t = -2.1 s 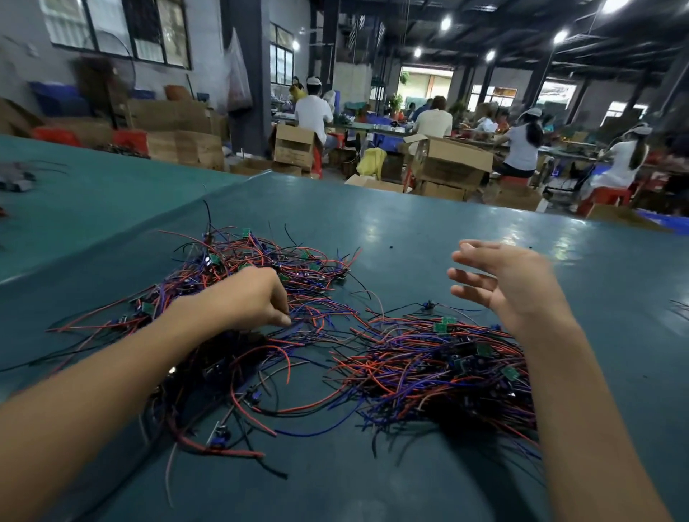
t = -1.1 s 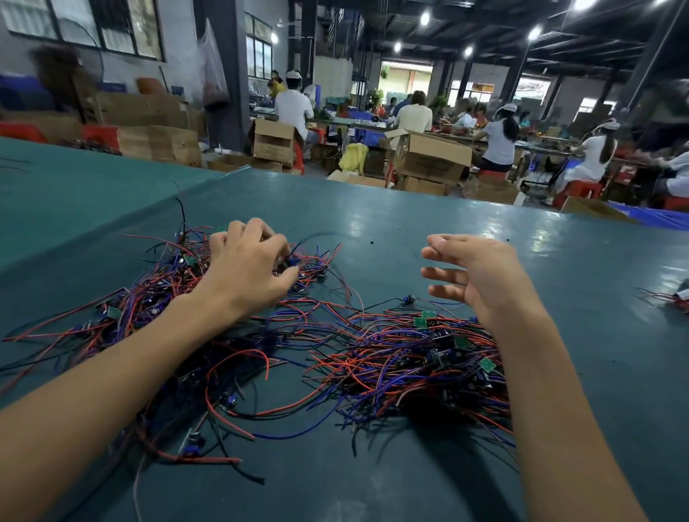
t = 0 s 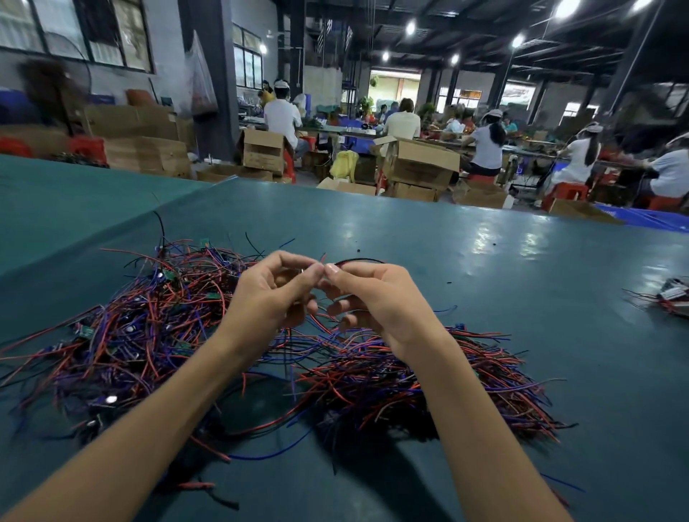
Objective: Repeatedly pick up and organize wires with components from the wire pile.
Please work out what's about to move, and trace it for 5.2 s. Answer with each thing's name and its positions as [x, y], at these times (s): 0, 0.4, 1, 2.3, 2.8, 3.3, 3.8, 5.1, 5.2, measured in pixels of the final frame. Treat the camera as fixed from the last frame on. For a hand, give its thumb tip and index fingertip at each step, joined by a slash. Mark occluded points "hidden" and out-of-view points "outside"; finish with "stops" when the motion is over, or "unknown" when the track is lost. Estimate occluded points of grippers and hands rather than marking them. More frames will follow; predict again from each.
small circuit board with wires: [321, 277] [315, 323] [314, 342] [259, 296] [259, 293] [286, 308] [302, 316] [432, 349] [426, 348]
left hand: [321, 271]/[318, 270] [309, 320]/[321, 317] [311, 338]/[319, 335] [253, 288]/[266, 286] [241, 283]/[276, 292] [283, 317]/[292, 312] [298, 307]/[325, 321] [366, 369]/[375, 360] [373, 383]/[385, 370]
right hand: [325, 268]/[318, 281] [339, 278]/[341, 293] [384, 255]/[374, 273] [272, 353]/[284, 379] [315, 348]/[333, 383] [305, 297]/[306, 318] [313, 295]/[299, 301] [492, 319]/[490, 325] [502, 342]/[507, 343]

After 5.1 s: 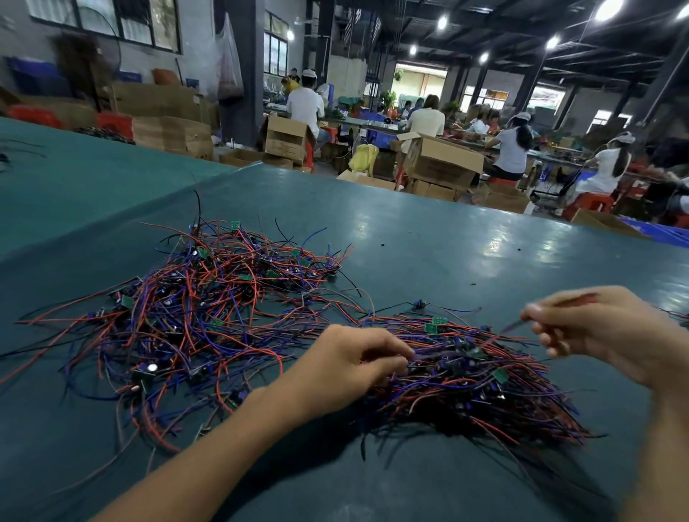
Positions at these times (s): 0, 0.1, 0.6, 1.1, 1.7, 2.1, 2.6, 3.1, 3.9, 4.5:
small circuit board with wires: [465, 347] [457, 345] [451, 343] [451, 343] [451, 343] [451, 343] hidden hidden hidden hidden
small green circuit board with wires: hidden hidden hidden hidden [261, 293] [316, 237] [367, 280] [379, 319] [354, 281] [316, 268]
left hand: [398, 360]/[407, 352] [404, 375]/[416, 363] [243, 369]/[251, 359] [254, 299]/[242, 281] [260, 296]/[255, 292] [326, 236]/[314, 244] [370, 276]/[378, 293] [387, 318]/[398, 334] [353, 279]/[372, 281] [313, 262]/[327, 269]
right hand: [530, 322]/[524, 328] [533, 346]/[538, 348] [517, 291]/[522, 297] [477, 274]/[479, 283] [465, 273]/[469, 286] [460, 268]/[463, 280] [376, 287]/[371, 273] [424, 259]/[422, 273] [373, 284]/[366, 309] [336, 334]/[337, 352]

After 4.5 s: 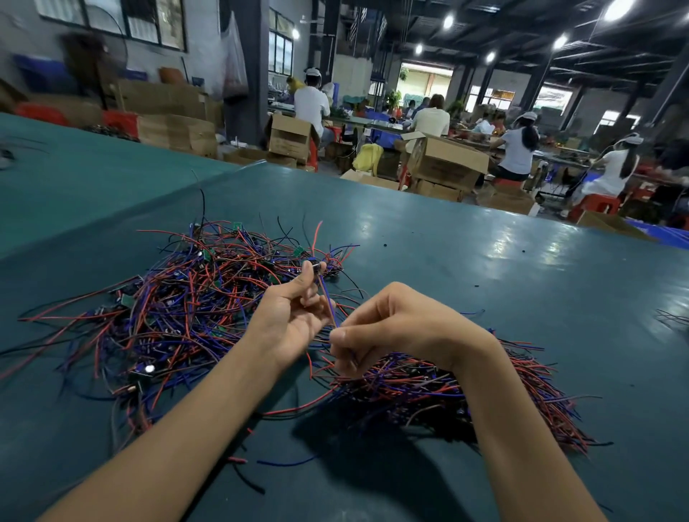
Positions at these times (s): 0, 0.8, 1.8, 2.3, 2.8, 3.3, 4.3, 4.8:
small green circuit board with wires: [317, 268] [341, 278] [479, 356] stops
left hand: [314, 262]/[328, 269] [344, 285]/[334, 277] [398, 366]/[411, 357] [260, 302]/[249, 300] [267, 293]/[253, 289] [265, 297]/[258, 292] [302, 318]/[287, 307] [299, 325]/[271, 324]
right hand: [336, 335]/[337, 354] [368, 289]/[364, 305] [504, 348]/[521, 356] [535, 299]/[555, 314] [501, 282]/[511, 291] [450, 265]/[446, 271] [419, 279]/[418, 286] [412, 283]/[412, 292]

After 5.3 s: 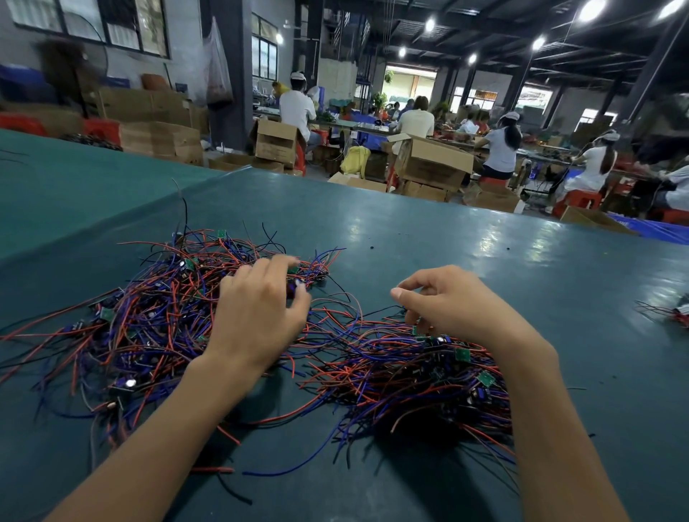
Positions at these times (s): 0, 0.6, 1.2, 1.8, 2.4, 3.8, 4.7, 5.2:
small green circuit board with wires: [293, 282] [345, 287] [325, 284] [316, 264] [279, 267] [367, 300] [457, 339] [457, 339]
small green circuit board with wires: hidden hidden hidden hidden hidden hidden [272, 315] [309, 256]
left hand: [300, 286]/[295, 263] [335, 297]/[339, 266] [324, 292]/[326, 265] [311, 262]/[327, 263] [279, 263]/[286, 262] [349, 315]/[359, 292] [275, 316]/[269, 312] [302, 268]/[305, 243]
right hand: [393, 285]/[392, 294] [345, 277]/[343, 292] [419, 238]/[411, 244] [315, 279]/[311, 306] [294, 343]/[300, 374] [439, 252]/[427, 263] [523, 280]/[528, 294] [397, 254]/[385, 278]

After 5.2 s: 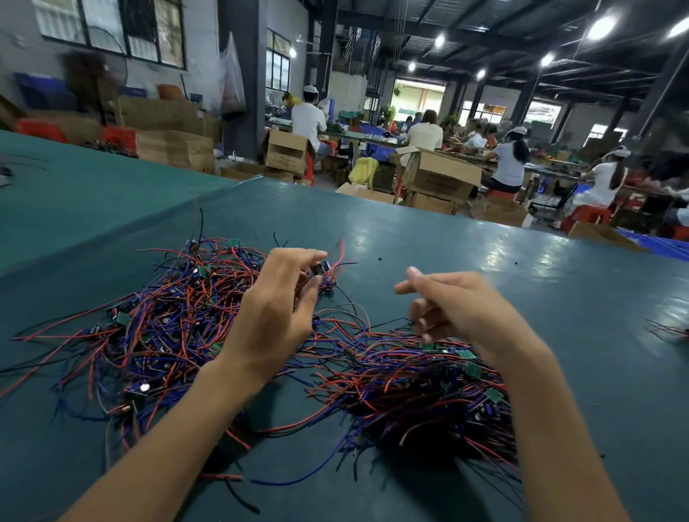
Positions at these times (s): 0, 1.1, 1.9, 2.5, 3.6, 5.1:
small green circuit board with wires: [321, 268] [335, 296] [287, 283] [321, 272] [376, 307] hidden
left hand: [314, 280]/[318, 255] [336, 296]/[345, 287] [284, 279]/[297, 283] [319, 279]/[318, 260] [362, 308]/[378, 323] [325, 313]/[312, 322]
right hand: [407, 268]/[394, 292] [439, 243]/[424, 247] [300, 331]/[303, 360] [370, 303]/[361, 312] [420, 271]/[411, 280] [577, 299]/[571, 310]

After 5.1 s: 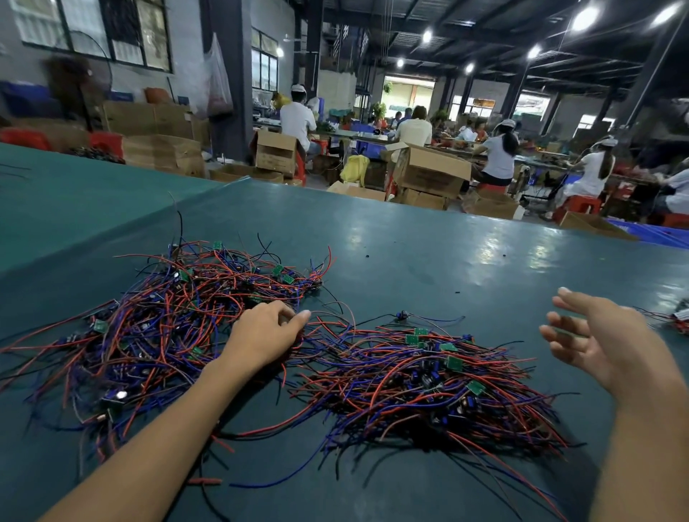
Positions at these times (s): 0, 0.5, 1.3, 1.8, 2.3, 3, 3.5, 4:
small circuit board with wires: hidden [302, 282] [336, 299] [326, 306] [325, 324] [336, 291] [437, 250] [338, 280]
left hand: [308, 313]/[296, 322] [302, 285]/[308, 283] [327, 304]/[328, 308] [320, 308]/[313, 317] [322, 327]/[310, 333] [330, 304]/[333, 295] [342, 352]/[341, 359] [314, 282]/[327, 276]
right hand: [555, 289]/[551, 300] [431, 267]/[419, 278] [333, 293]/[326, 292] [339, 283]/[331, 287] [416, 261]/[404, 268] [336, 280]/[333, 300] [436, 237]/[419, 251] [349, 300]/[336, 285]

